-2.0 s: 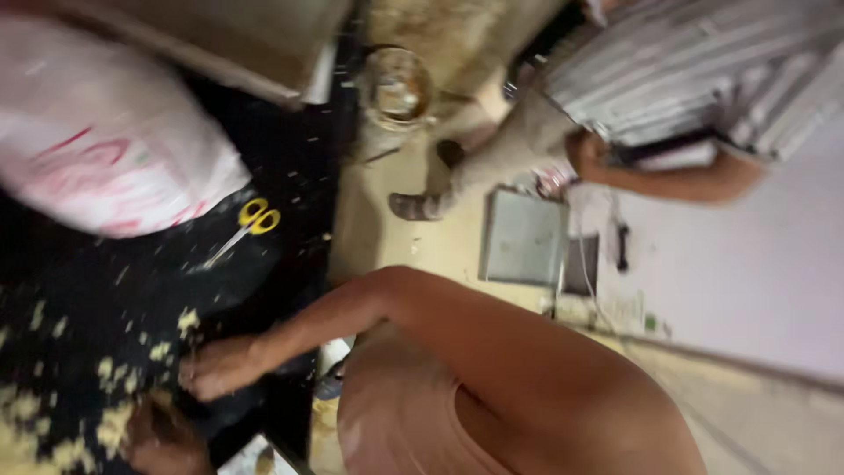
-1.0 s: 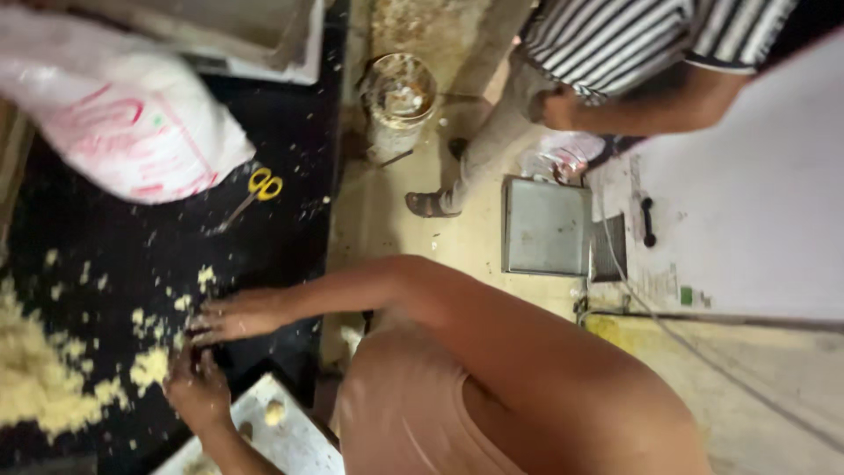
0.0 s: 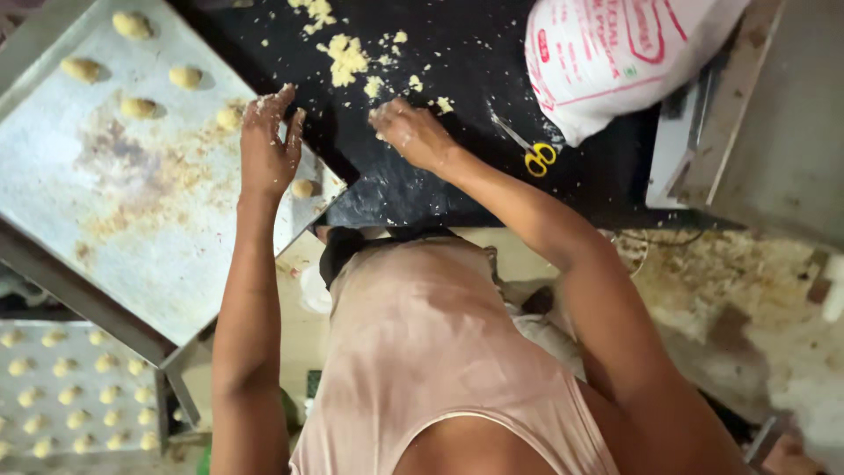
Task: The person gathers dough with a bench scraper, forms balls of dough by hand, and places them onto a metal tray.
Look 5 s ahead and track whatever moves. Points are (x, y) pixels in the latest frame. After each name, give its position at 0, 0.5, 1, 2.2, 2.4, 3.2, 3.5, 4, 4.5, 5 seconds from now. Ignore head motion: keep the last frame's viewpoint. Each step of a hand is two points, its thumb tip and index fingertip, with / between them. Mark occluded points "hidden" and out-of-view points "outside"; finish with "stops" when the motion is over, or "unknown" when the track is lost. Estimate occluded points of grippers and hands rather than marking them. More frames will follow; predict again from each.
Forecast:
small yellow dough ball: hidden hidden (213, 134) (194, 128) (164, 133) stops
left hand: (297, 111)/(288, 87) (190, 154)/(165, 129) (154, 168)/(139, 149) (224, 132)/(220, 99) (243, 126)/(239, 97) (323, 97)/(309, 56) (333, 83)/(326, 49) (320, 72)/(326, 35) (320, 98)/(325, 69) (322, 106)/(340, 84)
right hand: (387, 135)/(374, 114) (388, 135)/(366, 120) (210, 139)/(186, 127) outside outside (370, 53)/(351, 35) (351, 76)/(337, 61) (379, 86)/(353, 55) (385, 82)/(366, 71) (374, 80)/(356, 68)

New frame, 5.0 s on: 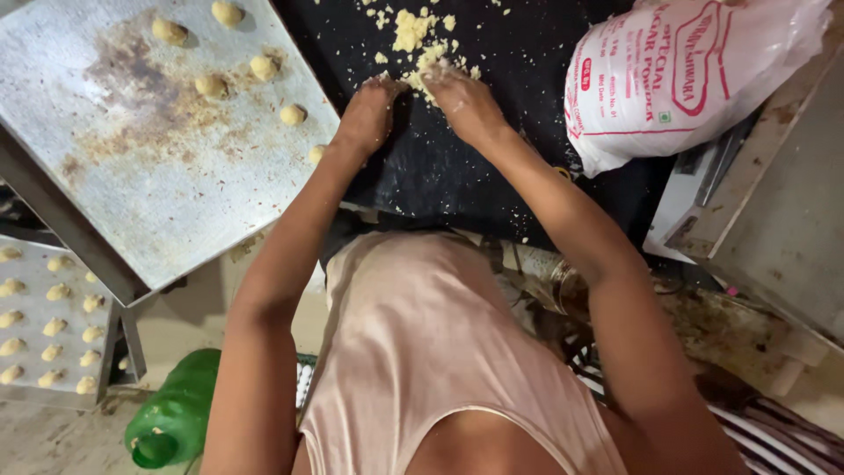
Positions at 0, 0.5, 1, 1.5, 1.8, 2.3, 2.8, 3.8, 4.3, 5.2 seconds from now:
small yellow dough ball: (422, 79) (429, 100) (419, 108) (409, 117) (417, 110) hidden hidden (432, 110) (436, 122) hidden
left hand: (380, 106)/(403, 87) (388, 97)/(404, 84) (400, 105)/(411, 96) (380, 83)/(391, 75) (379, 83)/(381, 77) (373, 84)/(369, 76) (370, 84)/(366, 66) (383, 106)/(382, 82) (417, 100)/(432, 79) (377, 99)/(375, 87)
right hand: (437, 91)/(423, 75) (443, 104)/(431, 94) (418, 117)/(411, 111) (424, 124)/(407, 101) (425, 113)/(411, 90) (426, 107)/(405, 91) (440, 106)/(411, 93) (432, 109)/(432, 100) (437, 123)/(435, 107) (434, 127)/(426, 114)

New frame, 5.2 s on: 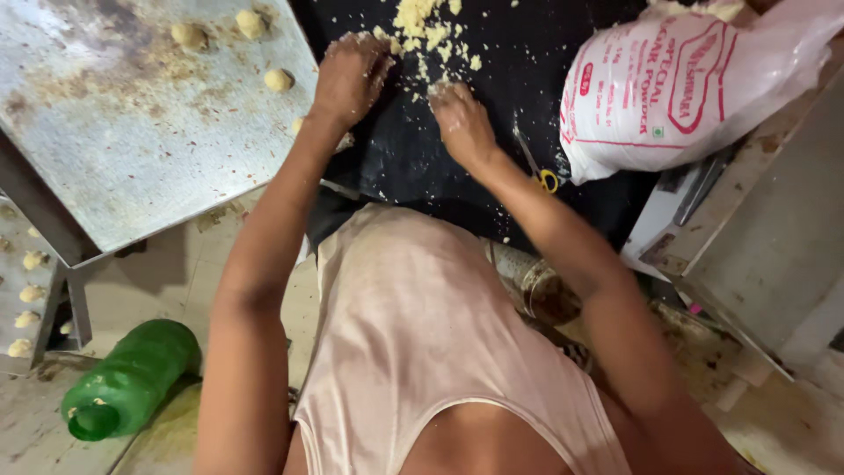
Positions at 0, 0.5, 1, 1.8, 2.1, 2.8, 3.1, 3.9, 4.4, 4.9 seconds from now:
small yellow dough ball: hidden hidden (424, 96) (411, 89) (400, 92) (409, 85) (409, 97) (422, 93) (429, 91) (390, 101)
left hand: (386, 63)/(386, 49) (382, 62)/(384, 46) (380, 64)/(380, 43) (375, 65)/(376, 44) (375, 64)/(376, 43) (376, 64)/(380, 44) (375, 66)/(378, 46) (399, 68)/(405, 49) (407, 65)/(413, 47) (378, 80)/(381, 57)
right hand: (441, 103)/(433, 88) (448, 116)/(426, 94) (424, 99)/(415, 89) (426, 89)/(405, 67) (404, 98)/(398, 81) (430, 93)/(402, 76) (408, 100)/(399, 73) (414, 105)/(412, 75) (420, 106)/(420, 73) (395, 105)/(388, 90)

